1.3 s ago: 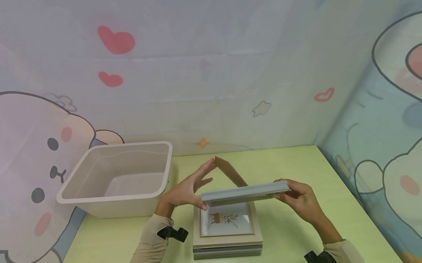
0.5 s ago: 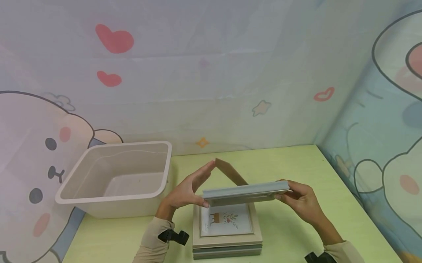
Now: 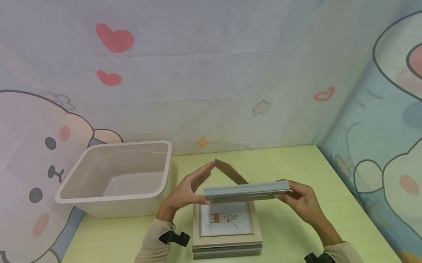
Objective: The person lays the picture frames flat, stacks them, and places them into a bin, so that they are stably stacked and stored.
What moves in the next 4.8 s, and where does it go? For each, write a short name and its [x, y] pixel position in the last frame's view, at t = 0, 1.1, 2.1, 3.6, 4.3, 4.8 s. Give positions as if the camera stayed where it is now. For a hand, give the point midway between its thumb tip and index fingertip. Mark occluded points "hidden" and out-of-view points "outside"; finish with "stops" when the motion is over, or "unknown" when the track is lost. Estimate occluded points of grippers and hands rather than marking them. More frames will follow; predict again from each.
gray picture frame with deer print: [247, 192] [247, 191] [244, 190] [242, 196] [240, 197] [235, 199]
left hand: [211, 178] [211, 180] [208, 183] [208, 182] [205, 185] [202, 187]

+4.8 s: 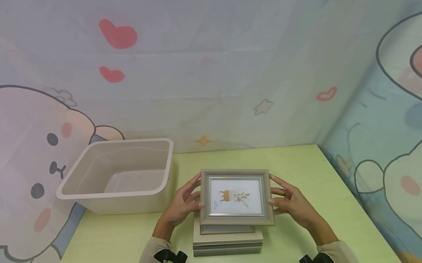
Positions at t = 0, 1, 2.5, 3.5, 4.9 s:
gray picture frame with deer print: [236, 197] [228, 208] [226, 211] stops
left hand: [203, 185] [196, 196] [195, 199] [195, 201] [180, 198]
right hand: [265, 183] [254, 193] [249, 194] [252, 189] [231, 209]

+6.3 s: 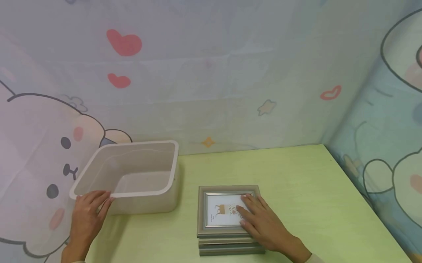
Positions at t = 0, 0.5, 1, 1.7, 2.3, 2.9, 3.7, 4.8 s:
beige plastic bin: [129, 177] [142, 173] [158, 167] [178, 163] [194, 160] [204, 159] [212, 158] [218, 156]
left hand: [119, 191] [132, 187] [149, 180] [171, 174] [187, 172] [197, 171] [205, 169] [210, 169]

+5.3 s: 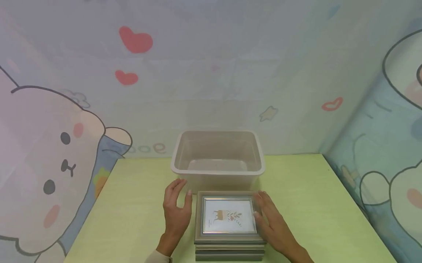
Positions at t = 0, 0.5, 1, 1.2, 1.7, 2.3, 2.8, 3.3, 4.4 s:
left hand: [190, 182] [194, 196] [198, 197] [198, 198] [198, 200] [197, 202] stops

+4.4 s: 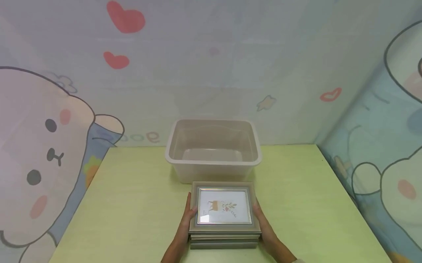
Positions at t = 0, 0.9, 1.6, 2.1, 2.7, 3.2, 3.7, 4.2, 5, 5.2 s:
gray picture frame with deer print: [224, 206] [225, 205] [224, 201] [225, 201] [223, 200] [221, 196] [220, 187] [216, 173] [213, 143] hidden
stack of picture frames: [224, 240] [225, 240] [225, 236] [225, 236] [224, 236] [221, 235] [221, 229] [217, 215] [213, 184] hidden
left hand: [192, 196] [193, 193] [192, 191] [191, 189] [188, 187] [184, 183] [181, 175] [175, 162] [172, 134] unknown
right hand: [251, 195] [250, 193] [251, 187] [251, 187] [251, 185] [251, 181] [252, 172] [250, 159] [248, 132] unknown

